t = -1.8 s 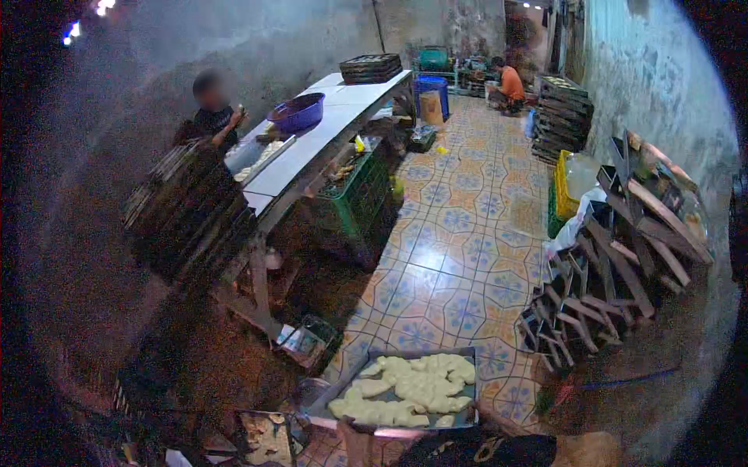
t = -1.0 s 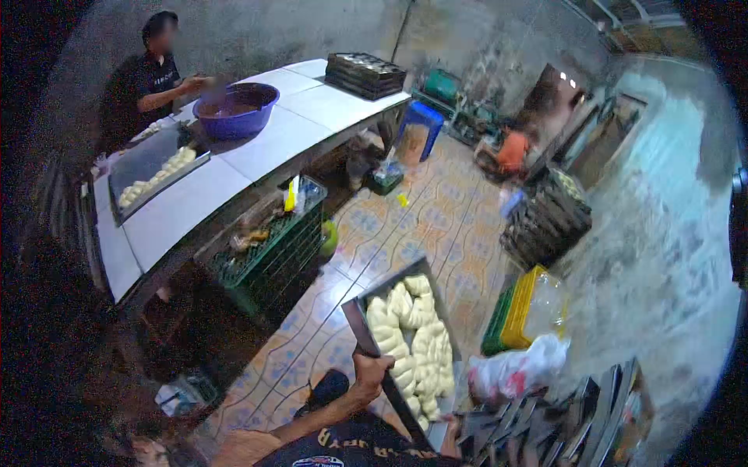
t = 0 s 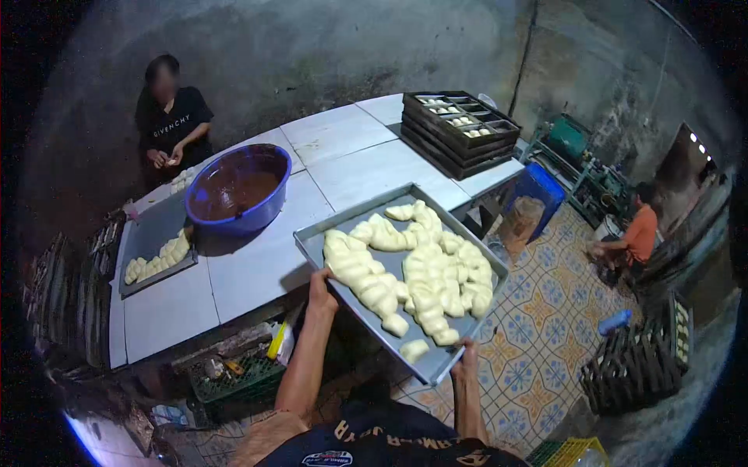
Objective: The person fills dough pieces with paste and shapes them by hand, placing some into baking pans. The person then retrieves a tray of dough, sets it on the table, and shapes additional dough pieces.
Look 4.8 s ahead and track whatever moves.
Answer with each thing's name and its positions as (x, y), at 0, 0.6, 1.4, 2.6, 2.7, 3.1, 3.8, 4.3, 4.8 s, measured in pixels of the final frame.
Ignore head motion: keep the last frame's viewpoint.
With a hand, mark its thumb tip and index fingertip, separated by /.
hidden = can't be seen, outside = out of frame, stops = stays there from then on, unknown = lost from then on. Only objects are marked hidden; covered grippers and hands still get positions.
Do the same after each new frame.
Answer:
metal tray of dough: (403, 278) (382, 211) (375, 207) stops
small dough piece: (395, 325) (343, 212) (354, 185) (359, 179) (346, 165) (276, 190) (355, 190) (371, 194) (342, 214)
small dough piece: (414, 349) (346, 229) stops
left hand: (334, 268)/(340, 259) (337, 235)/(332, 221) (331, 240)/(330, 232) (337, 188)/(348, 182) (309, 171)/(332, 159) (263, 163)/(267, 179) (348, 186)/(344, 187) (364, 192)/(366, 196) (336, 221)/(324, 221)
right hand: (463, 335)/(459, 336) (407, 230)/(403, 229) (354, 187)/(350, 181) (350, 187)/(340, 178) (349, 181)/(341, 169) (357, 164)/(344, 171) (360, 190)/(354, 185) (371, 188)/(366, 188) (349, 215)/(335, 213)

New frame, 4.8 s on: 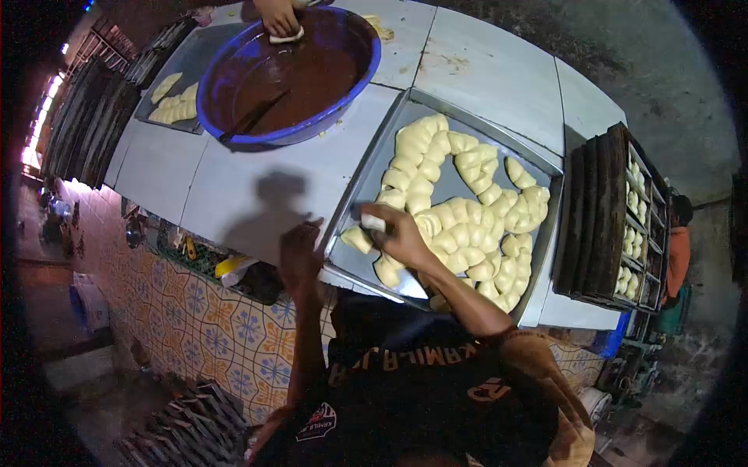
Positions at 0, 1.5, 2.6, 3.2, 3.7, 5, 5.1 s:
small dough piece: (373, 222) (361, 218) (361, 218) (361, 218) hidden (440, 222) (365, 195)
small dough piece: (356, 239) (332, 75) (406, 229) (379, 219) hidden (436, 210) (370, 183)
left hand: (333, 248)/(324, 229) (315, 58)/(334, 68) (403, 232)/(404, 225) (335, 240)/(329, 232) (332, 233)/(329, 226) (361, 219)/(356, 218) (345, 230)/(340, 227)
right hand: (376, 235)/(363, 214) (425, 174)/(420, 139) (414, 232)/(415, 218) (380, 229)/(375, 205) (351, 226)/(349, 212) (446, 217)/(446, 190) (368, 198)/(369, 166)

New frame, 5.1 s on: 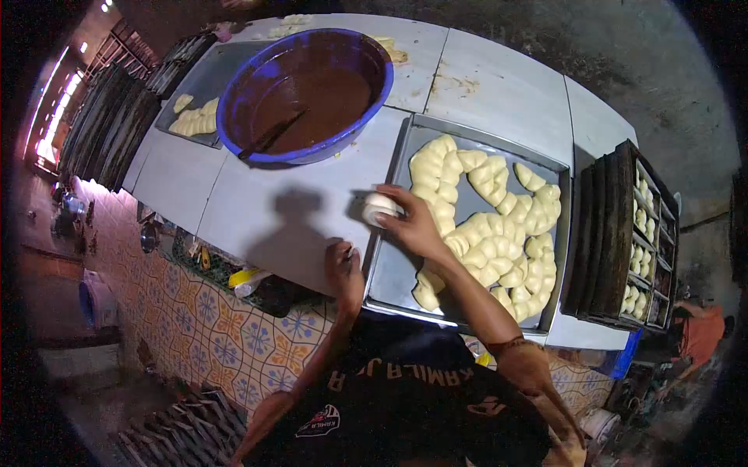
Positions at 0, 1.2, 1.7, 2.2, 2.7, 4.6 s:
small dough piece: (375, 216) (337, 227) stops
small dough piece: (381, 204) (343, 214) stops
small dough piece: hidden (386, 246) (340, 106) (363, 151) (396, 210) hidden
left hand: (356, 249)/(351, 245) (380, 245)/(382, 242) (326, 87)/(347, 95) (359, 139)/(363, 130) (394, 223)/(391, 192) (373, 253)/(379, 233)
right hand: (378, 219)/(379, 188) (380, 237)/(375, 216) (430, 197)/(430, 154) (417, 180)/(407, 170) (407, 232)/(402, 208) (386, 256)/(384, 225)

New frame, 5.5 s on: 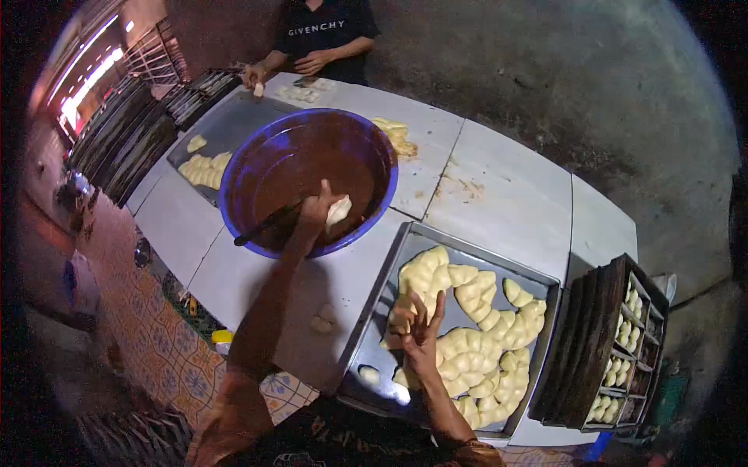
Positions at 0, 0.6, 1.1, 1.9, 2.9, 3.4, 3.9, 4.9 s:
small dough piece: (320, 325) (320, 325) (320, 325) (320, 325) (325, 314) (312, 330) (364, 438) (618, 440)
small dough piece: (327, 313) (327, 313) (327, 313) (327, 313) hidden (314, 343) (364, 448) (619, 448)
small dough piece: (369, 375) (369, 375) (369, 375) (369, 375) (430, 414) (502, 428) outside (634, 411)
small dough piece: (338, 211) (363, 302) (377, 352) (373, 357) (423, 391) (500, 418) (563, 452) (630, 407)
left hand: (333, 185)/(342, 198) (345, 283)/(365, 285) (376, 361)/(381, 353) (328, 348)/(327, 340) (332, 318)/(334, 308) (317, 329)/(321, 322) (365, 447)/(371, 436) (616, 460)/(616, 438)
right hand: (406, 333)/(442, 289) (382, 310)/(376, 301) (386, 366)/(389, 352) (379, 375)/(373, 354) (446, 419)/(445, 385) (509, 445)/(522, 422) outside/(578, 460) (611, 447)/(622, 434)

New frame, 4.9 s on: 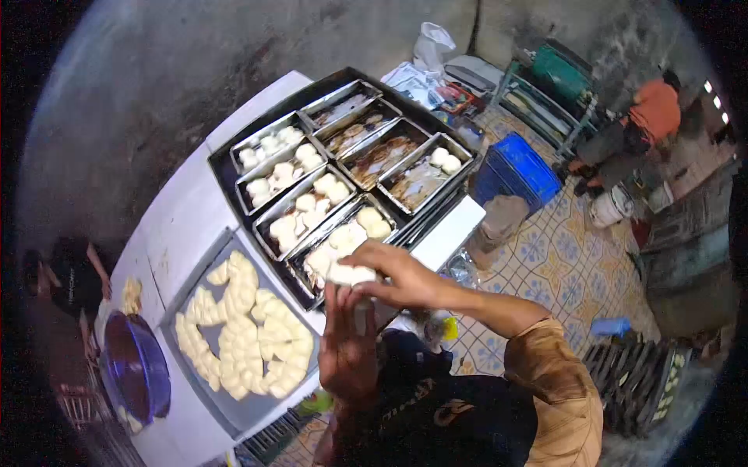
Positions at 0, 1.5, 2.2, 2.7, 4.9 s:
small dough piece: hidden hidden (194, 406) (140, 369) (235, 412)
left hand: (316, 324)/(333, 278) (207, 426)/(204, 422) (174, 415)/(175, 412) (123, 391)/(126, 375) (188, 417)/(186, 413)
right hand: (358, 283)/(345, 258) (231, 398)/(224, 401) (168, 410)/(164, 404) (155, 407)/(155, 372) (214, 393)/(205, 385)

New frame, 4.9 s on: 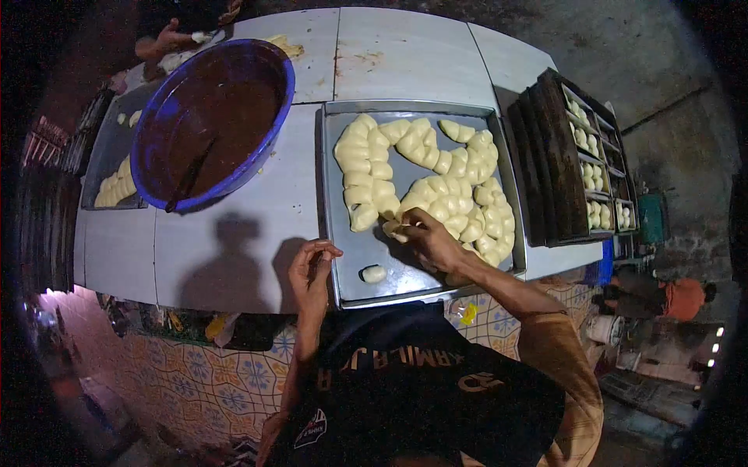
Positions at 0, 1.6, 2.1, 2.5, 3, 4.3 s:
small dough piece: (395, 230) (251, 136) (327, 202) (367, 237) (365, 261) (366, 263)
left hand: (327, 249)/(328, 241) (221, 104)/(248, 123) (310, 201)/(319, 193) (360, 234)/(358, 231) (357, 292)/(339, 245) (333, 251)/(328, 241)
right hand: (410, 239)/(399, 222) (336, 202)/(335, 166) (349, 223)/(341, 200) (367, 238)/(362, 227) (372, 269)/(356, 250) (334, 220)/(315, 208)

